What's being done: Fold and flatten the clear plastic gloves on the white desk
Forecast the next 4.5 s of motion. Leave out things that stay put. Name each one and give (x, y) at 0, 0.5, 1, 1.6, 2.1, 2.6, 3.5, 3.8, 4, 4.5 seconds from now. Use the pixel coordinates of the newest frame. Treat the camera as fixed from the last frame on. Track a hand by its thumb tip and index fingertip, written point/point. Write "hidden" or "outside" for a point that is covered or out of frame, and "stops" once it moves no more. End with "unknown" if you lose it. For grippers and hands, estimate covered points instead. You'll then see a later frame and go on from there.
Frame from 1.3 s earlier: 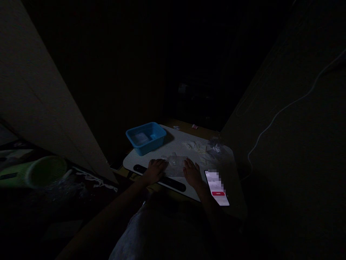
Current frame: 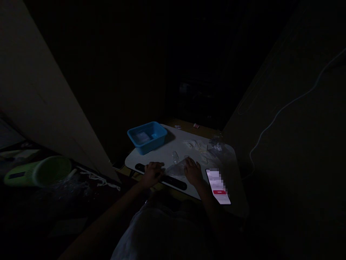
left hand: (162, 174)/(163, 175) (169, 174)/(171, 166) (171, 166)/(174, 164) (173, 172)/(175, 162) (168, 162)/(171, 157) (172, 167)/(177, 164) (169, 168)/(173, 164) (174, 165)/(173, 165) (173, 166)/(173, 162) (174, 168)/(169, 159)

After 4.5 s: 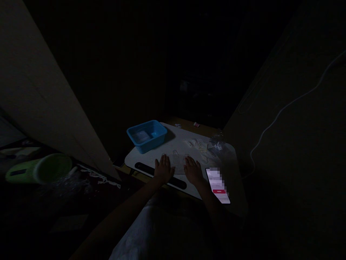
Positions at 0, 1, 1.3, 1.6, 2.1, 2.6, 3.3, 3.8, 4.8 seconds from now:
right hand: (185, 166)/(184, 158) (177, 147)/(178, 147) (176, 150)/(181, 147) (173, 150)/(178, 147) (186, 158)/(184, 154) (185, 165)/(188, 157) (185, 164)/(187, 156) (184, 163)/(188, 156) (189, 162)/(189, 154)

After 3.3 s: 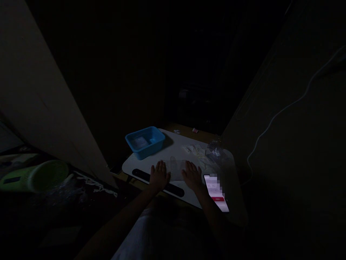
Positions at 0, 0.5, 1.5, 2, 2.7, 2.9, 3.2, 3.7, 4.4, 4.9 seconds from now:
clear plastic glove: (176, 170) (176, 170) (177, 167) (178, 165) (180, 162) (178, 165) (176, 168) (177, 174) (177, 176) (181, 175)
left hand: (170, 172)/(165, 163) (169, 172)/(165, 163) (178, 182)/(183, 173) (180, 176)/(182, 172) (171, 163)/(175, 164) (169, 160)/(174, 162) (170, 163)/(172, 164) (172, 173)/(172, 173) (170, 171)/(171, 169) (172, 169)/(173, 167)
right hand: (183, 170)/(186, 162) (183, 170)/(186, 162) (187, 168)/(188, 160) (187, 168)/(188, 160) (191, 168)/(190, 161) (192, 160)/(186, 161) (182, 171)/(183, 170) (185, 173)/(186, 171) (189, 174)/(188, 173) (190, 171)/(190, 164)

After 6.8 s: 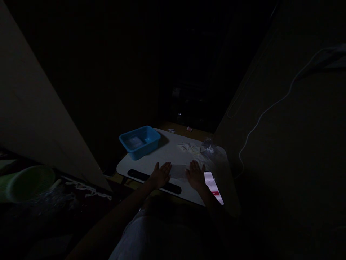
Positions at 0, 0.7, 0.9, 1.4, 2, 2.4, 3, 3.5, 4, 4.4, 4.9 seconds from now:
right hand: (186, 169)/(190, 163) (185, 172)/(188, 165) (185, 171)/(189, 165) (182, 178)/(187, 166) (182, 178)/(186, 166) (181, 175)/(184, 164) (178, 173)/(181, 165) (187, 168)/(186, 162) (178, 172)/(178, 168) (178, 170)/(177, 169) (182, 168)/(181, 169)

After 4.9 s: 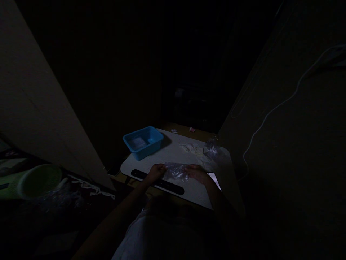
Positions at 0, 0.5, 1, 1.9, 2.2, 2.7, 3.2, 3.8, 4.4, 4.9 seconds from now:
clear plastic glove: (176, 172) (174, 169) (174, 169) (174, 169) (174, 171) (173, 168) (172, 170) (180, 169) (183, 171) (182, 175)
left hand: (168, 167)/(165, 172) (167, 167)/(165, 170) (167, 169)/(165, 172) (167, 168)/(165, 171) (168, 168)/(168, 169) (165, 165)/(165, 167) (164, 163)/(167, 167) (176, 166)/(176, 168) (177, 167)/(179, 168) (176, 169)/(178, 171)

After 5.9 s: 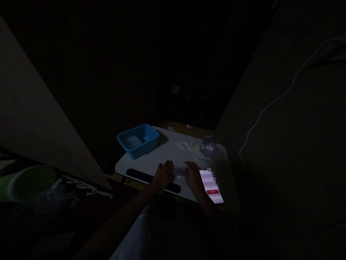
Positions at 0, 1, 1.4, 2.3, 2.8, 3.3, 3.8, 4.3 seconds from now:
right hand: (185, 170)/(182, 162) (182, 173)/(186, 164) (175, 175)/(176, 165) (176, 175)/(178, 165) (180, 174)/(187, 165) (176, 177)/(177, 166) (181, 176)/(188, 167) (177, 175)/(179, 164)

